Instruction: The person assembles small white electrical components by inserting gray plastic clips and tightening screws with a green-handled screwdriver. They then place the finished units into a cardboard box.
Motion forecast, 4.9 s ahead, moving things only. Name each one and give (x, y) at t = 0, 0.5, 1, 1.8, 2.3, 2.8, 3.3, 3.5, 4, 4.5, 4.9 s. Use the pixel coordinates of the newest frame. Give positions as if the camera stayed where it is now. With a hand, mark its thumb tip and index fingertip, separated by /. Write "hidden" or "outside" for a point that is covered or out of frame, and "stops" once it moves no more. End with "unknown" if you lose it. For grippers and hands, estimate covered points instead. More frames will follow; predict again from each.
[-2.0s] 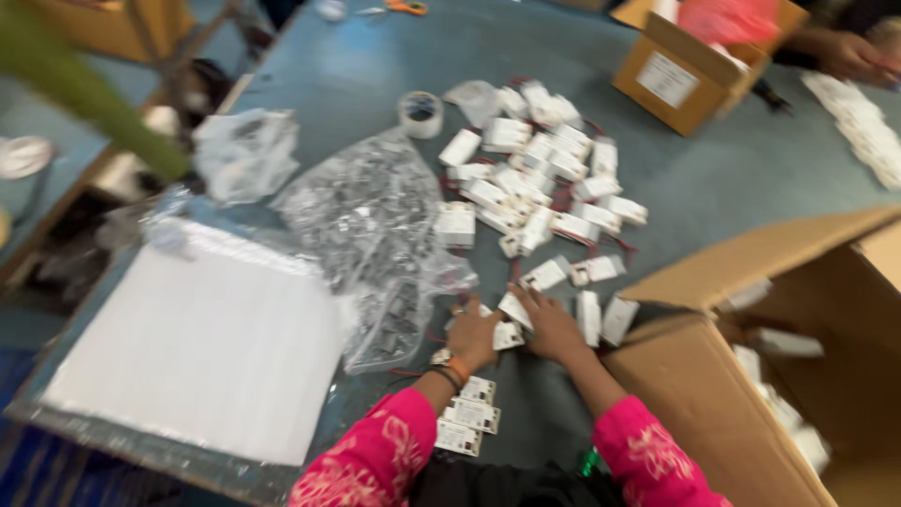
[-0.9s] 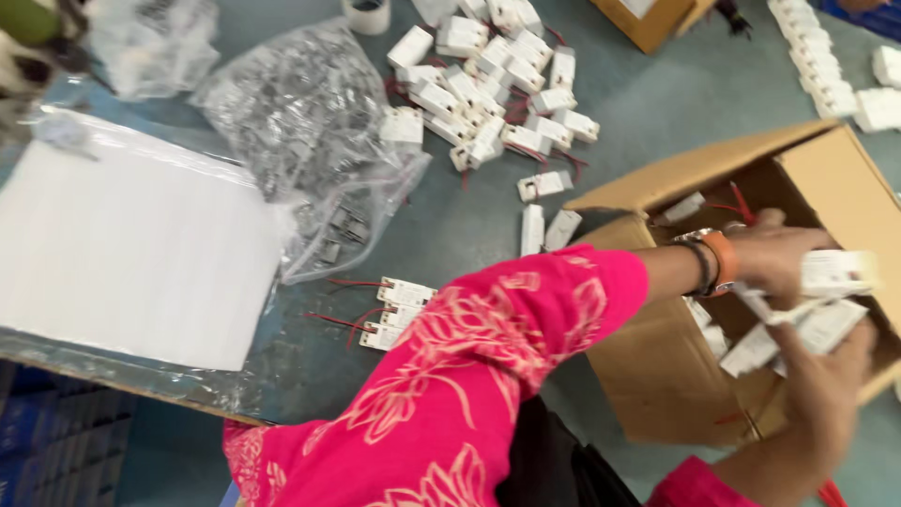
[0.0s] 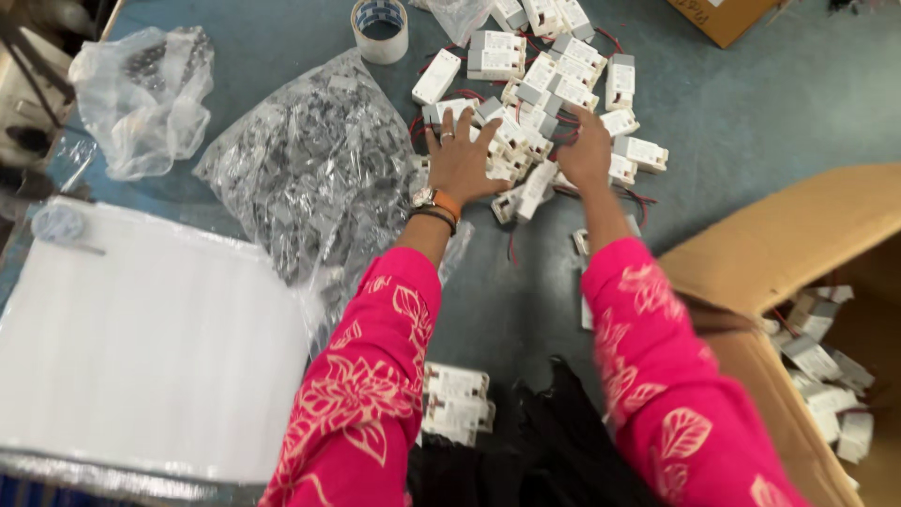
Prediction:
small bunch of white components: (527, 194) (536, 189) (540, 232) (529, 254) (836, 408) hidden hidden hidden hidden hidden hidden
bunch of white components: (608, 152) (617, 147) (622, 147) (582, 114) outside hidden hidden hidden hidden hidden hidden
pair of white components: hidden hidden hidden hidden (594, 214) (594, 214) (566, 192) (531, 212) (648, 242) (884, 399) hidden
pair of white components: (592, 297) (592, 297) (592, 297) (592, 297) (592, 297) (592, 297) (572, 264) (579, 264) (609, 365) outside hidden
bunch of white components: (486, 148) (486, 148) (486, 148) (486, 148) (486, 148) (486, 148) (486, 148) (486, 148) (486, 148) (486, 148) (502, 118)
left hand: (506, 188)/(494, 123) (539, 219)/(511, 177) (532, 263)/(512, 211) (538, 287)/(522, 235) (783, 410)/(816, 339) (644, 259)/(667, 232) (605, 237)/(616, 207) (575, 245)/(576, 210) (645, 285)/(639, 218) (867, 405)/outside (517, 141)/(517, 92)
right hand: (562, 148)/(571, 108) (544, 165)/(560, 132) (560, 139)/(566, 132) (652, 48)/(636, 86) outside (655, 380)/(660, 349) (548, 276)/(578, 243) (549, 285)/(566, 255) (586, 377)/(614, 347) outside (574, 51)/(587, 41)

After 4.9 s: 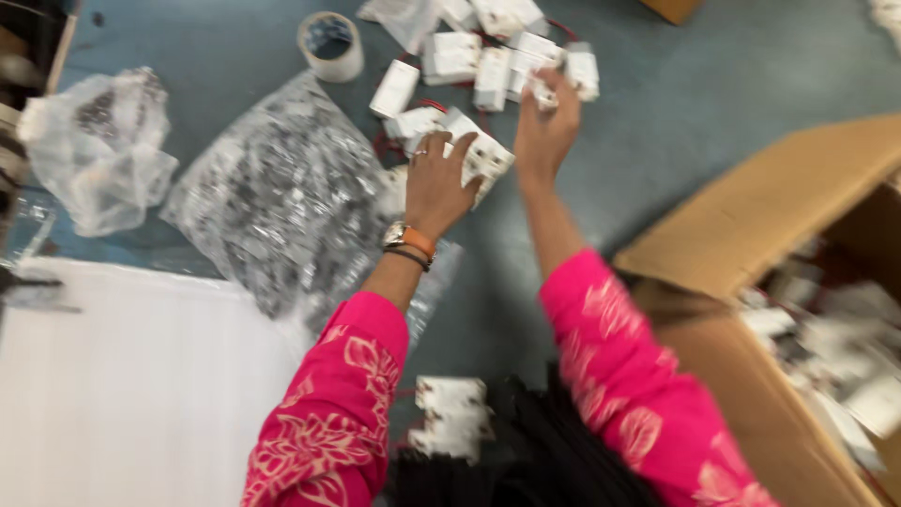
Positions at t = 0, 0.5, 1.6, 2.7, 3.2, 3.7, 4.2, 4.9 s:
bunch of white components: (467, 152) (482, 161) (496, 407) (510, 371) outside hidden hidden hidden
bunch of white components: (493, 56) hidden (524, 297) (540, 272) (861, 404) hidden hidden hidden
bunch of white components: hidden hidden hidden hidden hidden hidden (550, 403) outside
left hand: (485, 177)/(476, 131) (492, 160)/(478, 110) (526, 464)/(534, 397) (521, 409)/(508, 365) outside (870, 434)/(898, 374) (412, 500)/(400, 459) (319, 471)/(327, 444)

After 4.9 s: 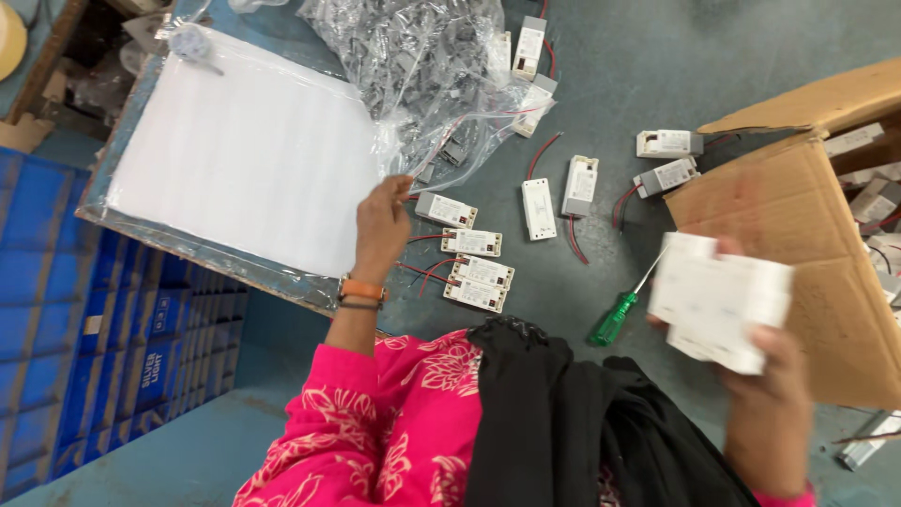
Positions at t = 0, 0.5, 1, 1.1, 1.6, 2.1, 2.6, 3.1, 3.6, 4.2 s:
clear bag of gray clips: (429, 70) (429, 70) (429, 70) (429, 70) (429, 70) (429, 70) (429, 70) (429, 70) (429, 70) (430, 7)
bunch of white components: (718, 303) (815, 288) (890, 277) (890, 277) (890, 277) (890, 277) (890, 277) hidden hidden hidden
white component with wires: (445, 211) (432, 221) (448, 215) (447, 203) (450, 164) (573, 135) (758, 93) outside hidden hidden
pair of white components: (559, 197) (559, 197) (559, 197) (559, 197) (549, 177) (573, 166) (581, 164) (894, 278) hidden hidden
pair of white components: (667, 159) (667, 159) (667, 159) (667, 159) (667, 159) (664, 157) (662, 155) outside hidden hidden
left hand: (394, 204)/(407, 180) (425, 215)/(439, 202) (440, 218)/(449, 201) (436, 207)/(450, 185) (474, 170)/(466, 149) (680, 161)/(690, 131) (665, 172)/(681, 138) outside (834, 100)/(858, 31) (502, 109)/(481, 61)

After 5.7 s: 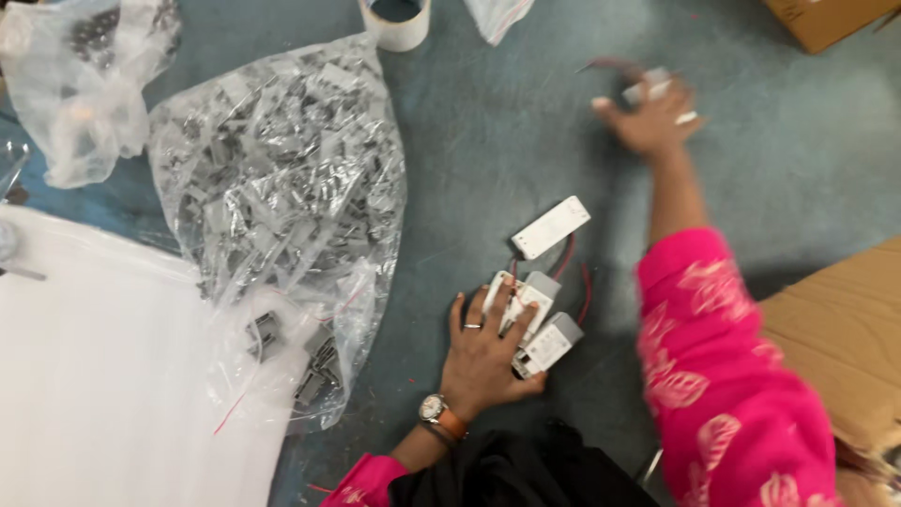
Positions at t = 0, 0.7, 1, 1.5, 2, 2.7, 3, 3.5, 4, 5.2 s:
large open cardboard box: (838, 352) (838, 352) (838, 352) (838, 352) (823, 404) (572, 238) (596, 315) outside stops
bunch of three white components: (528, 321) (544, 386) (430, 430) outside hidden hidden hidden hidden hidden hidden
white component with wires: (550, 227) (556, 319) (559, 356) outside hidden hidden hidden hidden hidden hidden
white component with wires: (659, 96) (588, 272) (584, 322) outside hidden hidden hidden hidden hidden hidden
left hand: (541, 375)/(531, 306) (546, 431)/(565, 378) (453, 459)/(448, 386) outside outside (533, 362)/(480, 336) (527, 362)/(486, 313) outside outside (364, 458)/(367, 438)
right hand: (596, 115)/(633, 74) (545, 330)/(555, 276) (538, 358)/(560, 324) outside outside (660, 354)/(723, 316) (656, 360)/(709, 326) outside outside outside

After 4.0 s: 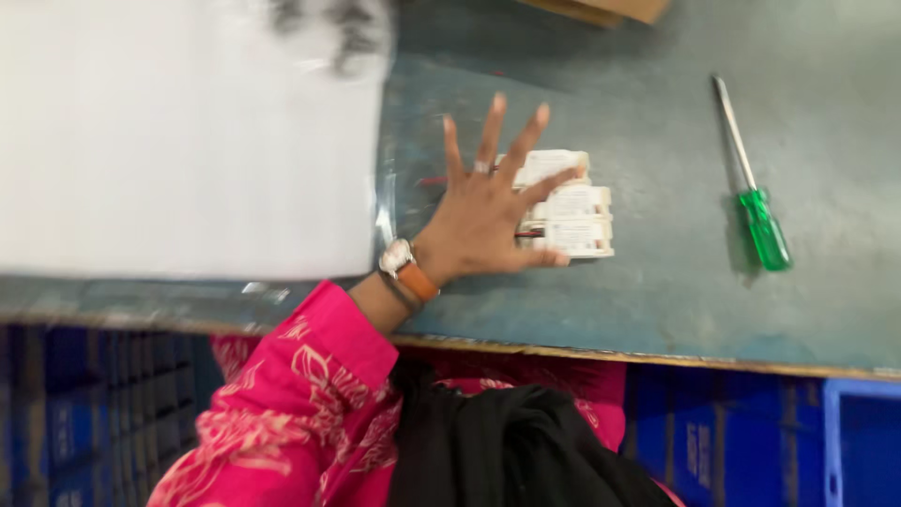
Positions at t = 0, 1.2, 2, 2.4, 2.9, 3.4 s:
handful of gray clips: (331, 31) (338, 82) (427, 159) stops
gray plastic clip: hidden hidden (546, 169) (570, 183) (642, 151) (623, 177)
left hand: (551, 244)/(556, 164) (396, 94)/(394, 60) (530, 190)/(544, 141) (564, 216)/(580, 156) (531, 252)/(514, 240) (512, 279)/(504, 263)
right hand: (498, 362)/(497, 334) (521, 386)/(491, 353) (566, 166)/(565, 128) (571, 202)/(568, 159) (637, 160)/(641, 131) (613, 199)/(619, 147)

